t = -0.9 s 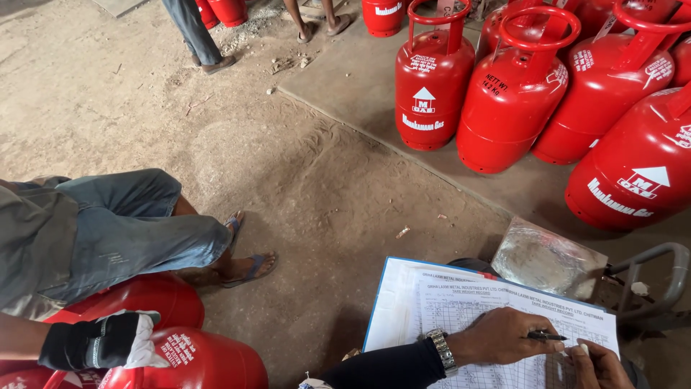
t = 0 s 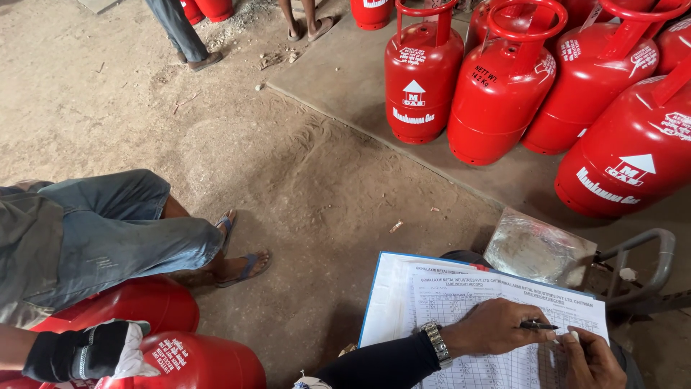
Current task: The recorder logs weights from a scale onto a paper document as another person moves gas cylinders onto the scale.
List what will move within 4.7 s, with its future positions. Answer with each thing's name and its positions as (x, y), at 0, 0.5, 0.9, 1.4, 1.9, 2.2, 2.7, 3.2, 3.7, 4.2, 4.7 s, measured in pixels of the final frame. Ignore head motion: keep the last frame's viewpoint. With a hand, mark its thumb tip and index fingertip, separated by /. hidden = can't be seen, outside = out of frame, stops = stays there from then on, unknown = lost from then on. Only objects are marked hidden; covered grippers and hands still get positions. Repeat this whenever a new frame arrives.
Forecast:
black pen: (537, 325) (538, 324) (539, 325) (539, 325) (544, 331) (540, 319) (540, 321) (527, 330) (502, 320) (510, 323) (510, 323)
small white chalk piece: (563, 332) (564, 331) (564, 331) (563, 332) (574, 338) (572, 334) (569, 327) (553, 337) (525, 327) (531, 328) (531, 328)
left hand: (551, 339)/(542, 332) (551, 339)/(545, 331) (552, 338)/(544, 330) (552, 340)/(545, 332) (552, 344)/(546, 338) (542, 332)/(546, 321) (549, 337)/(544, 331) (544, 347)/(536, 341) (520, 333)/(516, 328) stops
right hand: (571, 335)/(571, 333) (571, 336)/(572, 332) (572, 337)/(573, 332) (572, 338)/(573, 334) (579, 312)/(580, 312) (569, 292)/(568, 290) (567, 325)/(567, 320) (557, 341)/(557, 336) (536, 330)/(535, 326) stops

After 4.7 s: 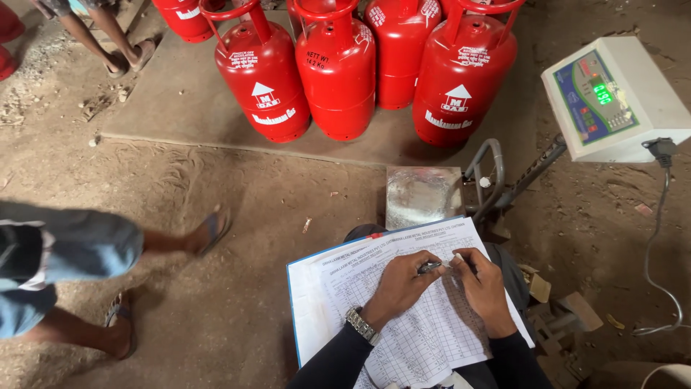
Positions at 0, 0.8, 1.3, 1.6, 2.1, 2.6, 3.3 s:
black pen: (430, 266) (430, 267) (429, 268) (428, 269) (430, 267) (435, 272) (419, 275)
small white chalk piece: (449, 260) (450, 260) (451, 260) (450, 260) (450, 260) (455, 264) (439, 270)

